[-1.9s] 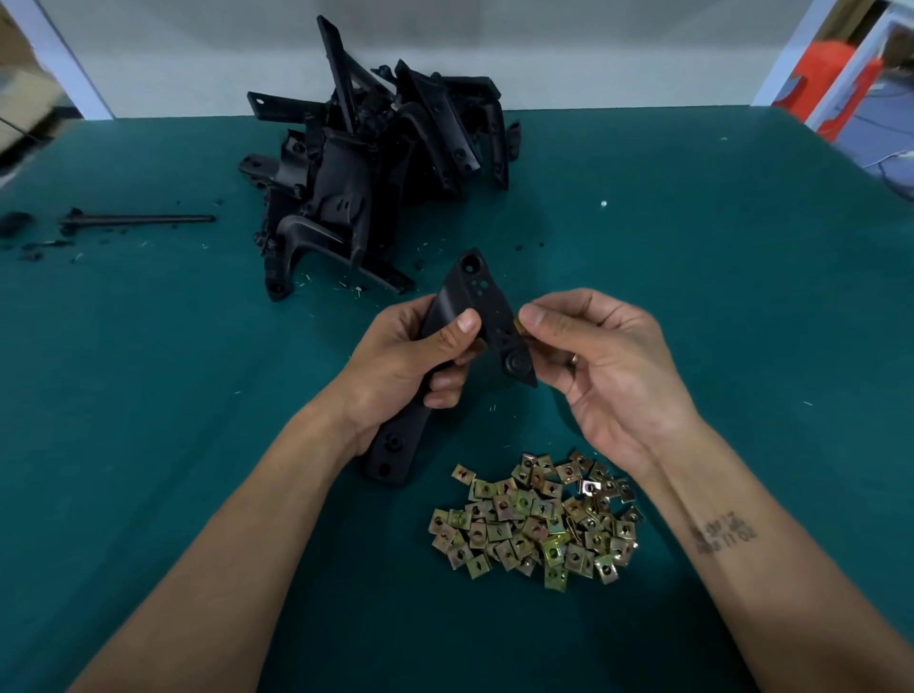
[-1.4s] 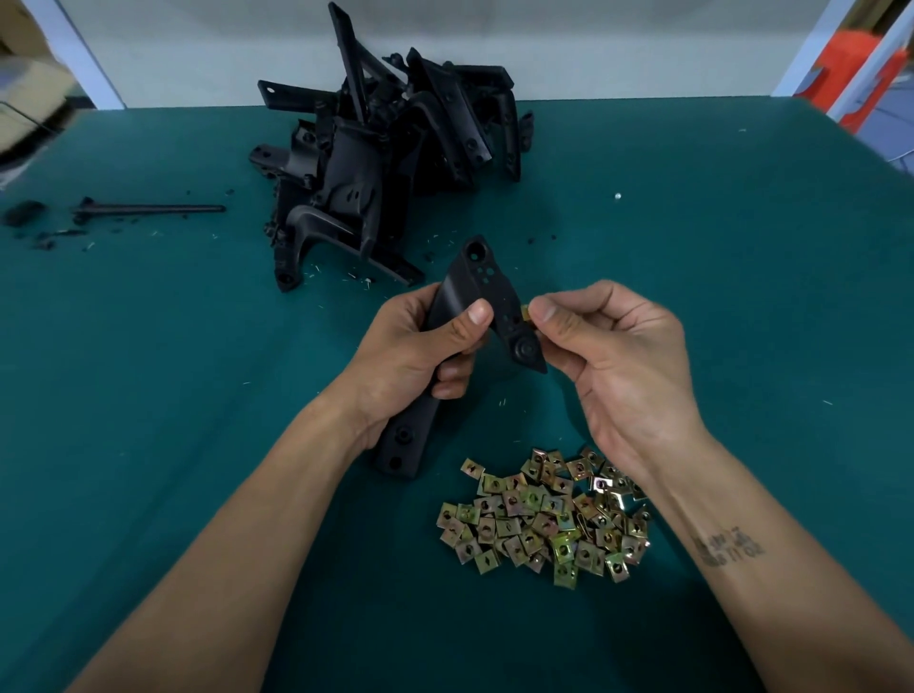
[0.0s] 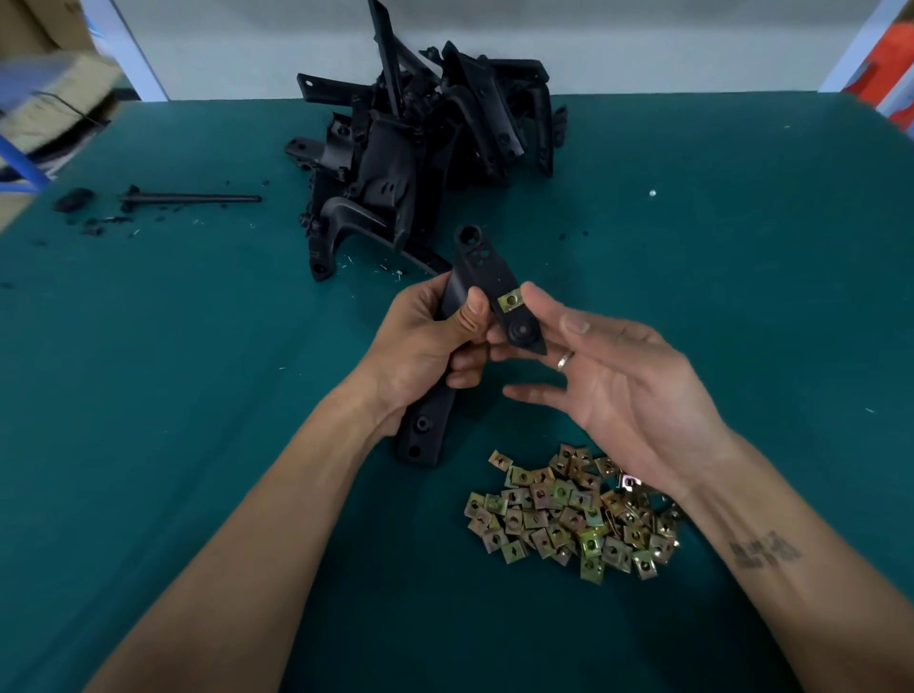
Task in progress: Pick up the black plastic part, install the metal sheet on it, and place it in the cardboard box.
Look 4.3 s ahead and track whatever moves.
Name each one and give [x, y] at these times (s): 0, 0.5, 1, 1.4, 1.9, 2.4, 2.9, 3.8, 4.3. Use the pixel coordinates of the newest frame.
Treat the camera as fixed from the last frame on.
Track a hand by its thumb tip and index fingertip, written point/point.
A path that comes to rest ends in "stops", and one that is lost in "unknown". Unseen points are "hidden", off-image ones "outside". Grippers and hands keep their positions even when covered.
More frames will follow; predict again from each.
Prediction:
black plastic L-shaped bracket: [447, 323] [447, 313] [454, 318] [457, 320] [461, 330] [488, 351] [489, 355] [485, 346] [427, 295]
small brass metal clip: [510, 300] [520, 286] [535, 299] [533, 300] [540, 318] [567, 363] [571, 368] [567, 349] [475, 243]
small brass metal clip: [500, 460] [502, 454] [503, 447] [505, 442] [540, 377] [584, 298] [582, 301] [513, 375] [485, 406]
left hand: [488, 290]/[488, 318] [477, 263]/[475, 298] [490, 271]/[484, 302] [491, 269]/[486, 303] [493, 274]/[503, 309] [536, 321]/[542, 345] [536, 322]/[547, 346] [532, 311]/[525, 337] [429, 234]/[444, 275]
right hand: [567, 319]/[513, 298] [484, 446]/[507, 440] [505, 449]/[524, 445] [502, 445]/[511, 441] [552, 371]/[556, 363] [595, 305]/[600, 290] [592, 310]/[593, 302] [622, 279]/[622, 298] [485, 415]/[481, 379]

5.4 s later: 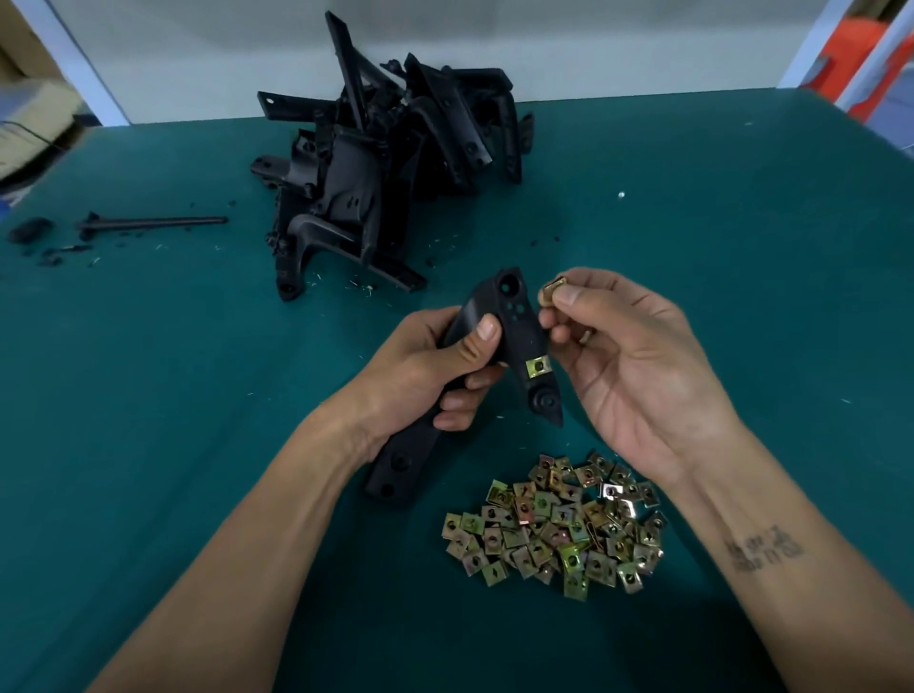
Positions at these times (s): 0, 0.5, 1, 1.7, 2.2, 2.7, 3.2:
small brass metal clip: [551, 290] [547, 301] [541, 308] [539, 307] [533, 309] [518, 313] [504, 303]
right hand: [562, 299]/[560, 285] [552, 305]/[546, 307] [554, 313]/[543, 314] [540, 302]/[519, 326] [504, 346]/[539, 356] [497, 344]/[532, 348] [478, 366]/[517, 339]

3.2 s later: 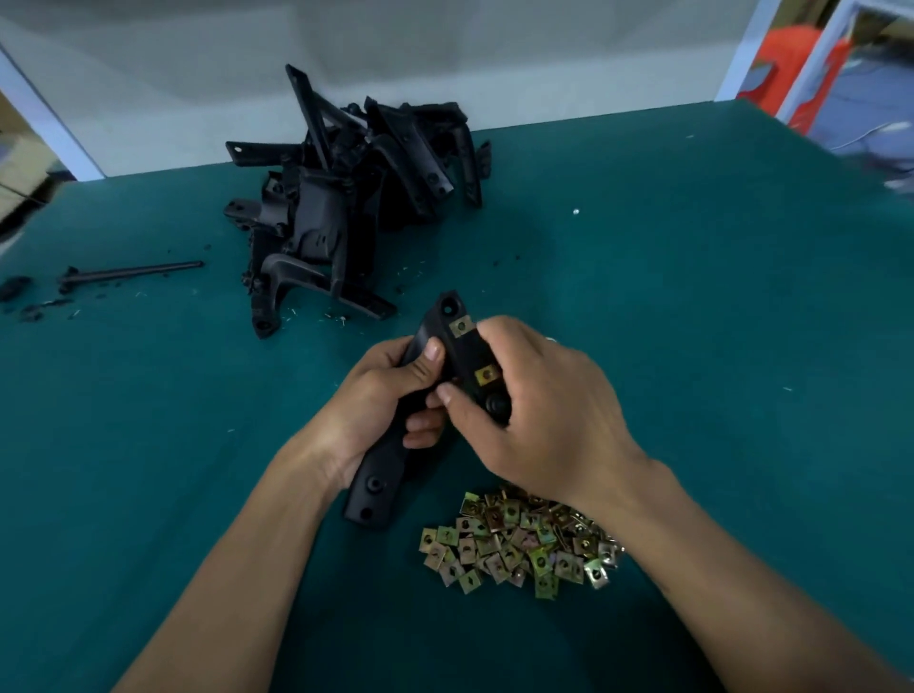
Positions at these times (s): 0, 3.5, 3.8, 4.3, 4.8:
black plastic L-shaped bracket: [306, 276] [306, 276] [286, 273] [310, 312] [379, 343]
left hand: [448, 345]/[446, 376] [457, 366]/[480, 361] [302, 318]/[317, 303] [285, 275]/[321, 290] [407, 309]/[420, 309]
right hand: [439, 386]/[474, 359] [487, 347]/[472, 340] [341, 303]/[366, 294] [358, 317]/[349, 317] [561, 449]/[552, 435]

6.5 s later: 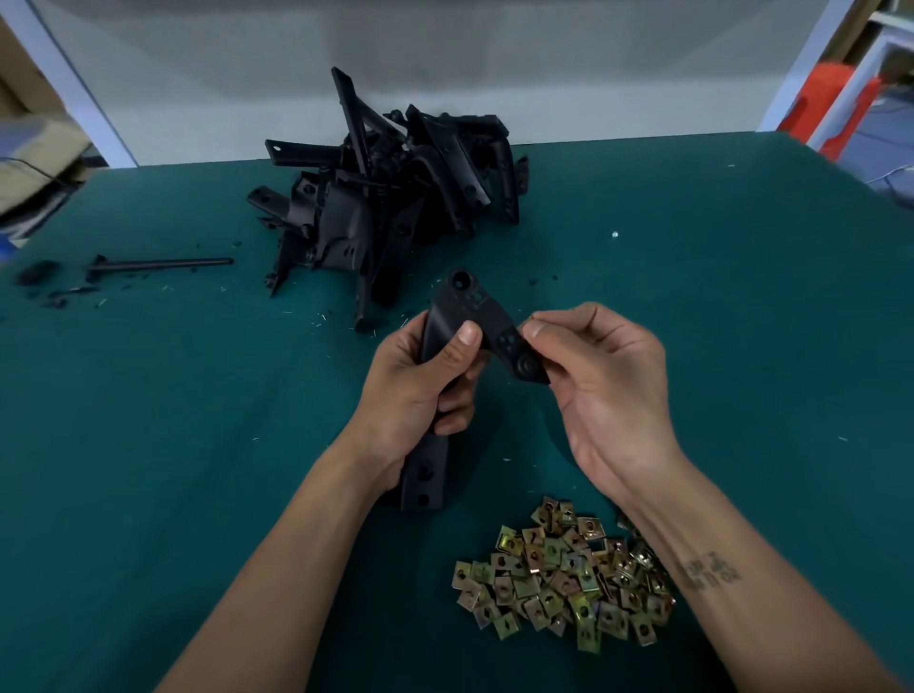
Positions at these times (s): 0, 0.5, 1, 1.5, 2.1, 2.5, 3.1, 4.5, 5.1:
black plastic L-shaped bracket: [437, 369] [436, 369] [428, 372] [426, 373] [437, 387] [435, 385] [438, 380] [452, 388] [451, 387]
small brass metal clip: [523, 327] [519, 336] [503, 343] [490, 337] [517, 348] [520, 349] [521, 351] [537, 367] [543, 374]
small brass metal clip: hidden hidden hidden hidden hidden [575, 516] [527, 294] [528, 309] [515, 323]
left hand: [479, 326]/[469, 345] [479, 329]/[473, 349] [470, 329]/[473, 348] [455, 324]/[455, 352] [480, 333]/[485, 343] [481, 334]/[484, 345] [484, 335]/[489, 347] [499, 341]/[505, 359] [502, 344]/[500, 365]
right hand: [522, 329]/[537, 326] [522, 332]/[534, 342] [562, 324]/[515, 344] [552, 317]/[500, 340] [572, 525]/[571, 509] [571, 528]/[581, 526] [534, 298]/[526, 288] [529, 312]/[544, 304] [521, 316]/[530, 324]

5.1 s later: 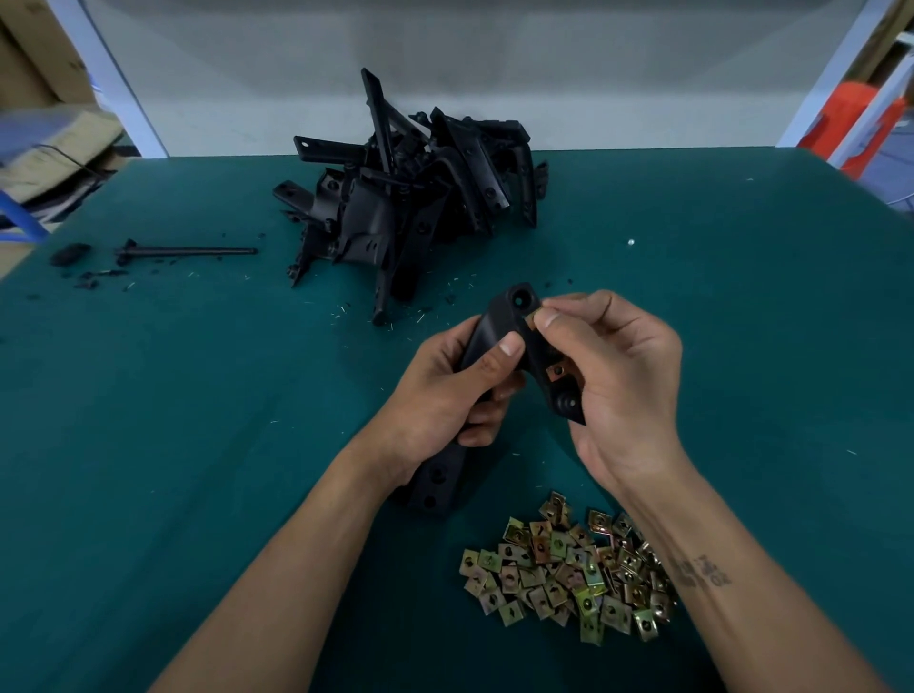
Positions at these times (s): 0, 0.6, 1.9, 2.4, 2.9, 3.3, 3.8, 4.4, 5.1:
black plastic L-shaped bracket: [471, 376] [464, 376] outside hidden hidden hidden hidden hidden hidden
black plastic L-shaped bracket: [368, 221] [368, 221] [368, 221] [368, 221] [368, 221] [373, 224] [422, 196] [460, 302] [526, 370]
small brass metal clip: [557, 372] [538, 351] hidden hidden hidden hidden hidden hidden hidden
small brass metal clip: [533, 320] [508, 307] hidden hidden hidden hidden hidden hidden hidden
left hand: [519, 340]/[515, 361] [493, 324]/[509, 348] outside unknown
right hand: [539, 314]/[548, 321] [606, 281]/[542, 285] outside outside [577, 406]/[560, 382] [375, 284]/[405, 293] [433, 254]/[458, 234] [489, 401]/[504, 425] [564, 526]/[559, 507]

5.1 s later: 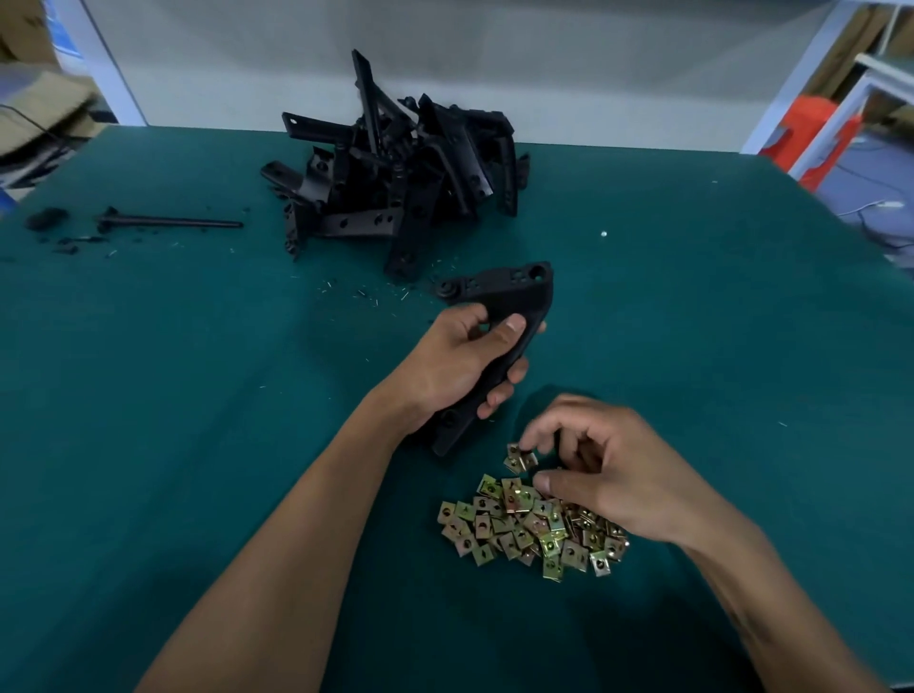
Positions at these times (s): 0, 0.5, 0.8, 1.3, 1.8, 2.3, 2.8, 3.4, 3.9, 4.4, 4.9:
black plastic L-shaped bracket: [503, 347] [466, 344] [475, 366] [431, 338] [452, 339] [450, 340] [457, 342] [455, 341] stops
small brass metal clip: hidden [535, 479] [570, 382] [531, 290] [517, 306] [530, 296] [511, 323] [513, 319] [509, 325] stops
left hand: [518, 319]/[532, 336] [453, 288]/[497, 320] [470, 303]/[497, 371] [466, 338]/[451, 351] [480, 327]/[446, 341] [489, 335]/[437, 349] [496, 344]/[452, 343] [496, 342]/[450, 346] stops
right hand: [532, 483]/[529, 464] [533, 480]/[540, 479] [569, 388]/[552, 382] [533, 294]/[524, 277] [520, 304]/[518, 301] [529, 304]/[528, 284] [514, 324]/[513, 305] [513, 319]/[522, 309] [510, 326]/[518, 320] [502, 330]/[523, 333] [515, 316]/[528, 337]

